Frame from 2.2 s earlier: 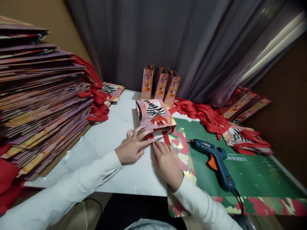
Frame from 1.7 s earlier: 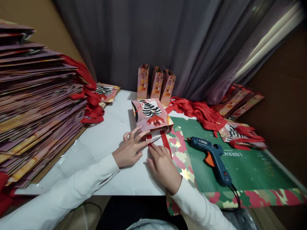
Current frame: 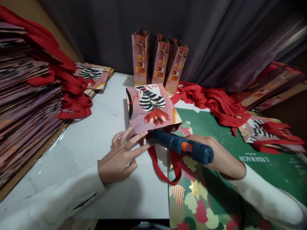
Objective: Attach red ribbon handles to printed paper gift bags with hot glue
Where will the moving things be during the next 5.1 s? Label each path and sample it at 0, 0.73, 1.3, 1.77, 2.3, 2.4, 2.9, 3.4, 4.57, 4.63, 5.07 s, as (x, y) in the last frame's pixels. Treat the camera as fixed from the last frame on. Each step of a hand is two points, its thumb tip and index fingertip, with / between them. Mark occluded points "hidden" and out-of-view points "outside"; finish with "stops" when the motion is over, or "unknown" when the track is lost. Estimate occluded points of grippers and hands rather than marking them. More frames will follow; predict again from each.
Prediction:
blue hot glue gun: (182, 145) (170, 137) (178, 135) (180, 137) (182, 138) (182, 139) (169, 146) hidden (178, 134) (178, 134) (183, 133)
left hand: (132, 157)/(151, 145) (131, 161)/(151, 145) (131, 162)/(152, 145) (131, 163)/(150, 147) (131, 166)/(150, 149) (132, 166)/(151, 149) (132, 166)/(150, 149) (129, 164)/(149, 149) stops
right hand: (191, 155)/(184, 149) (178, 147)/(177, 147) (184, 145)/(184, 146) unknown

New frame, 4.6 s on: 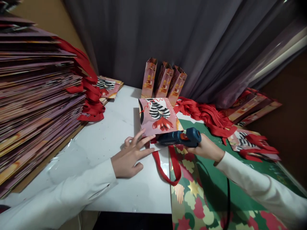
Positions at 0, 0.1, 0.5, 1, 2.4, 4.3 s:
blue hot glue gun: (180, 137) (181, 137) (185, 137) (190, 137) (202, 145) (190, 148)

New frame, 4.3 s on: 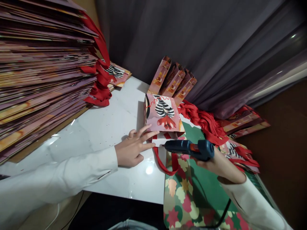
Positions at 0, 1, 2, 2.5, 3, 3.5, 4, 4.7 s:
blue hot glue gun: (189, 148) (205, 152) (195, 153) (202, 148) (180, 136) (180, 137) (212, 147) (220, 166)
left hand: (138, 155)/(155, 147) (139, 153)/(156, 145) (138, 154)/(156, 147) (138, 154)/(155, 147) (139, 154)/(158, 146) (139, 154)/(159, 147) (139, 154)/(156, 147) (146, 149)/(155, 146)
right hand: (195, 161)/(196, 155) (199, 160)/(199, 161) (203, 156)/(198, 153) (195, 157)/(200, 158) (193, 143)/(190, 141) (193, 146)/(193, 144) (205, 156)/(208, 156) (215, 170)/(213, 169)

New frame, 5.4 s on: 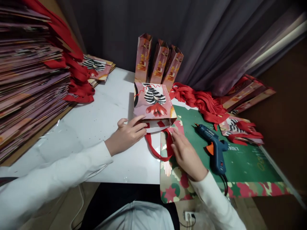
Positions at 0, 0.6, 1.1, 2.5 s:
left hand: (143, 131)/(144, 134) (146, 129)/(148, 130) (146, 131)/(147, 133) (146, 130)/(150, 127)
right hand: (175, 144)/(172, 132) (162, 147)/(162, 136) (160, 147)/(160, 136) (167, 129)/(166, 131)

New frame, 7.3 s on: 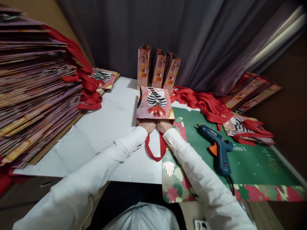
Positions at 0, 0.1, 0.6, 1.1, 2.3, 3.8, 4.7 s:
left hand: (156, 121)/(157, 117) (158, 123)/(157, 118) (153, 132)/(155, 126) (152, 130)/(153, 124) (143, 122)/(147, 117) (142, 127)/(150, 126) (138, 124)/(143, 123)
right hand: (152, 118)/(153, 112) (156, 123)/(154, 117) (157, 129)/(156, 127) (157, 127)/(158, 127) (167, 127)/(164, 122) (163, 127)/(154, 123) (166, 126)/(160, 120)

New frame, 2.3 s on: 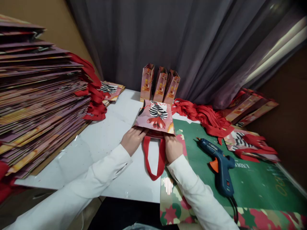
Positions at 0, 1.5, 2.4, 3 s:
red ribbon handle: (154, 160) (154, 160) (154, 160) (160, 124)
left hand: (144, 134)/(148, 129) (142, 140)/(150, 139) (139, 136)/(143, 136) (138, 132)/(148, 125)
right hand: (167, 139)/(165, 134) (163, 140)/(155, 135) (166, 138)/(161, 132) (149, 130)/(146, 127)

